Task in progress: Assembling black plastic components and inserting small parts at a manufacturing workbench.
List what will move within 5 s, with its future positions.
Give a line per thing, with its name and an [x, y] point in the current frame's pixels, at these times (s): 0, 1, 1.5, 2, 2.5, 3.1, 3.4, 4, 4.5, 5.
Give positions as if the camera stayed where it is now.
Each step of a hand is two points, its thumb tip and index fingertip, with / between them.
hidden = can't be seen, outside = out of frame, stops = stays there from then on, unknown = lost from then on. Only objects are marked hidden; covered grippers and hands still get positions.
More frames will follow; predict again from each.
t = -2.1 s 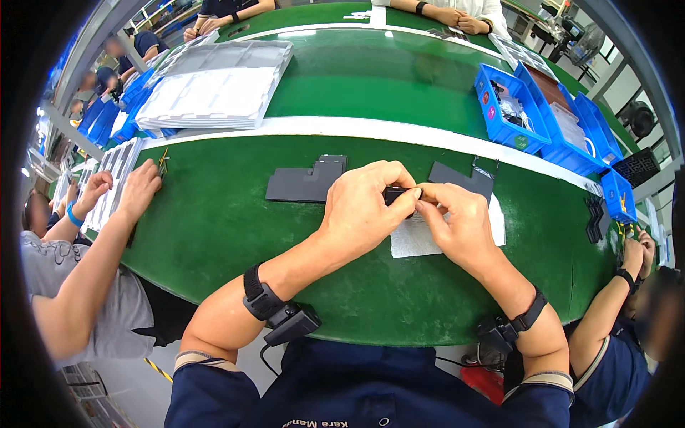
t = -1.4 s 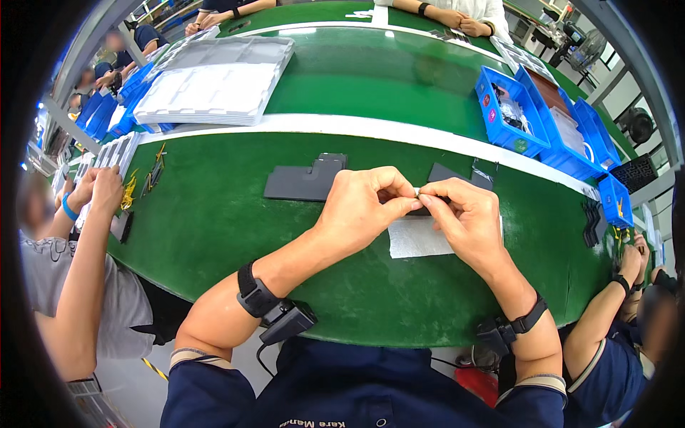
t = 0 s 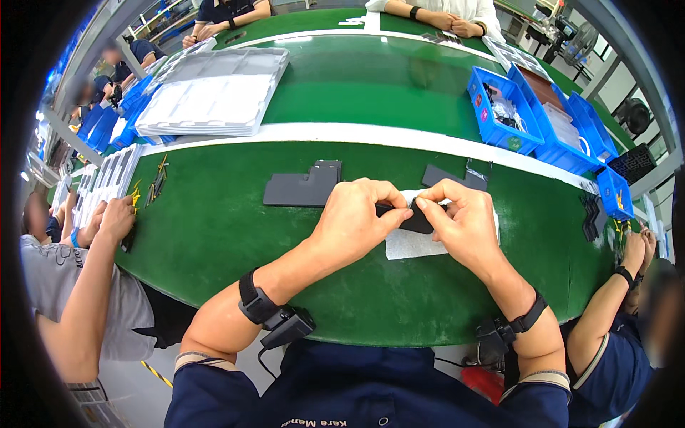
black L-shaped plastic component: [411, 218] [410, 217] [394, 198] [394, 201] [312, 189] [294, 190] stops
black L-shaped plastic component: [458, 178] [458, 178] [458, 178] [458, 178] [440, 179] [430, 173] [406, 189] [403, 208] stops
left hand: [404, 215]/[396, 203] [405, 216]/[401, 197] [413, 193]/[411, 181] [413, 194]/[411, 183] [333, 154]/[329, 148] [401, 183]/[393, 161] [395, 197]/[392, 171] [398, 200]/[400, 180] [395, 190]/[401, 186] [404, 193]/[398, 193]
right hand: [423, 200]/[420, 201] [418, 205]/[417, 203] [413, 207]/[419, 186] [418, 206]/[418, 203] [449, 194]/[442, 171] [448, 189]/[433, 162] [424, 207]/[416, 193] [422, 197]/[424, 193] [438, 202]/[422, 186] [434, 196]/[428, 194]

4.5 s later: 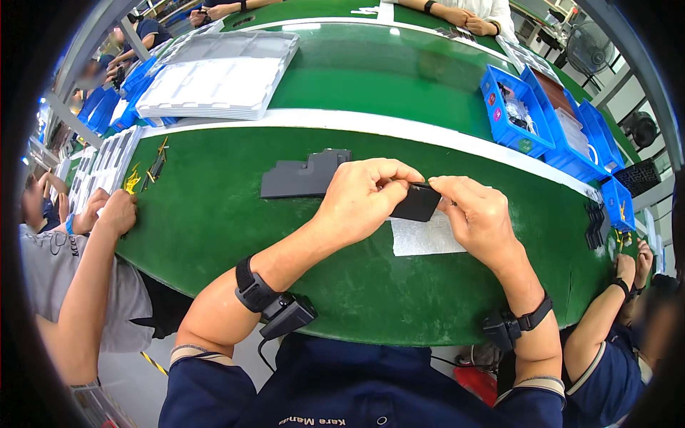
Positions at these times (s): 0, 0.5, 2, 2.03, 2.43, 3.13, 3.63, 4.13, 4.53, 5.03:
black L-shaped plastic component: [415, 202] [417, 205] [399, 197] [399, 197] [416, 202] [422, 213] [431, 210] [422, 209] [417, 207] [405, 193]
left hand: [407, 184]/[412, 180] [416, 188]/[409, 188] [411, 195]/[401, 193] [411, 195]/[400, 193] [409, 192]/[398, 176] [420, 202]/[413, 198] [421, 205]/[426, 191] [410, 205]/[406, 193] [418, 206]/[419, 182] [425, 193]/[422, 178]
right hand: [449, 199]/[434, 182] [446, 192]/[439, 190] [423, 205]/[420, 194] [422, 205]/[419, 194] [433, 200]/[432, 187] [431, 198]/[429, 194] [431, 198]/[430, 198] [433, 195]/[431, 195] [427, 201]/[424, 196] [422, 200]/[425, 189]

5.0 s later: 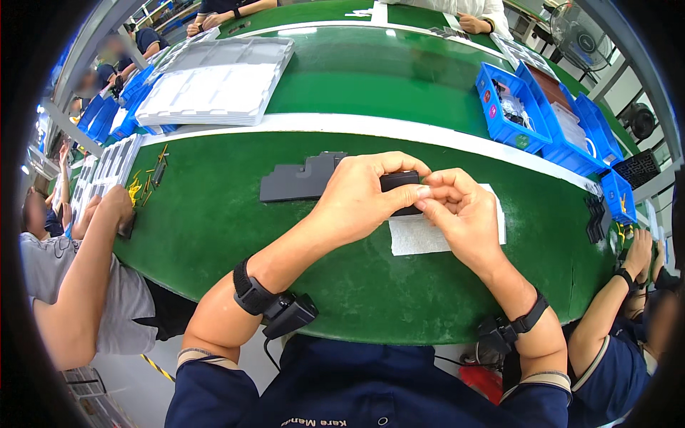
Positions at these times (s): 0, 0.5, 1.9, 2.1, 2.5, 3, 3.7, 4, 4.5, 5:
black L-shaped plastic component: [401, 192] [399, 190] [301, 181] stops
stack of black plastic components: [596, 218] [596, 218] [596, 218] [596, 218] [596, 218] [595, 212] [543, 190] [523, 180] [511, 170] [491, 166]
left hand: [422, 192]/[419, 176] [420, 186]/[414, 179] [414, 223]/[420, 202] [414, 223]/[420, 205] [414, 226]/[420, 211] [415, 225]/[419, 210] [427, 227]/[430, 214] [427, 224]/[430, 211] [424, 227]/[432, 216] [423, 230]/[428, 217]
right hand: [419, 199]/[422, 187] [420, 200]/[420, 197] [503, 155]/[504, 151] [555, 164]/[556, 161] [608, 198]/[609, 209] [603, 198]/[598, 207] [561, 183]/[555, 204] [547, 173]/[542, 195] [507, 186]/[502, 139] [486, 179]/[479, 140]

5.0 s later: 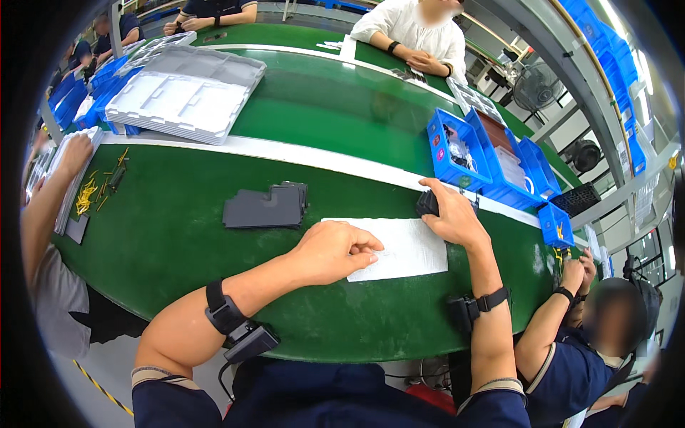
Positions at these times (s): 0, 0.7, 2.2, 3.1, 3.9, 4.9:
black L-shaped plastic component: hidden [435, 200] [365, 238] [365, 242] [361, 245] [351, 233]
left hand: [373, 260]/[376, 248] [370, 258]/[372, 247] [365, 229]/[361, 219] [364, 225]/[356, 228] [367, 237]/[362, 231] [362, 229]/[358, 224]
right hand: [429, 215]/[425, 180] [429, 218]/[435, 194] [390, 229]/[386, 225] [397, 231]/[388, 226] [380, 239]/[380, 233] [371, 237]/[371, 227]

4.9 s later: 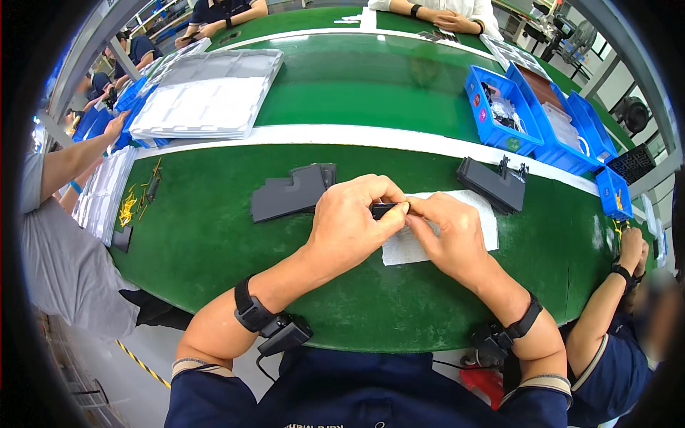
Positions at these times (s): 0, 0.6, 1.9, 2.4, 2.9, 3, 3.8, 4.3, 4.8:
black L-shaped plastic component: [385, 212] [410, 220] [407, 216] [405, 219] [395, 203] [392, 205] [364, 203] [314, 188] [289, 193]
left hand: [397, 207]/[392, 202] [407, 216]/[400, 209] [407, 219]/[406, 198] [403, 215]/[397, 205] [399, 198]/[395, 169] [403, 196]/[402, 173] [386, 182]/[388, 171] [335, 150]/[328, 144] [400, 208]/[399, 187]
right hand: [408, 215]/[407, 204] [417, 211]/[417, 205] [421, 202]/[423, 205] [420, 207]/[422, 212] [415, 210]/[420, 182] [411, 212]/[417, 186] [420, 208]/[422, 200] [480, 186]/[482, 161] [469, 189]/[467, 168]

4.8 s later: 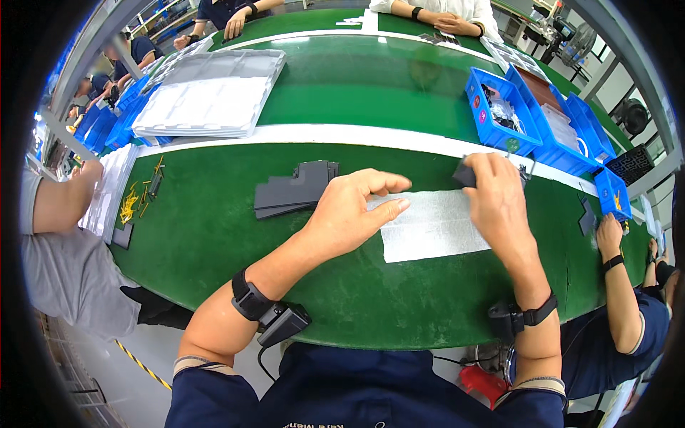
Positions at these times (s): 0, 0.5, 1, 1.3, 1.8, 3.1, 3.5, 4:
black L-shaped plastic component: [471, 173] [406, 208] [410, 214] [409, 212] [405, 209] [401, 211] [395, 205] [395, 205]
left hand: [404, 206]/[403, 186] [386, 212]/[397, 182] [403, 205]/[400, 191] [405, 201]/[403, 192] [398, 193]/[401, 191] [406, 204]/[407, 189] stops
right hand: [471, 189]/[469, 168] [418, 218]/[435, 210] [425, 199]/[423, 196] [430, 199]/[422, 195] [447, 200]/[425, 185] [419, 204]/[416, 198] [418, 208]/[417, 196] [415, 206]/[413, 192]

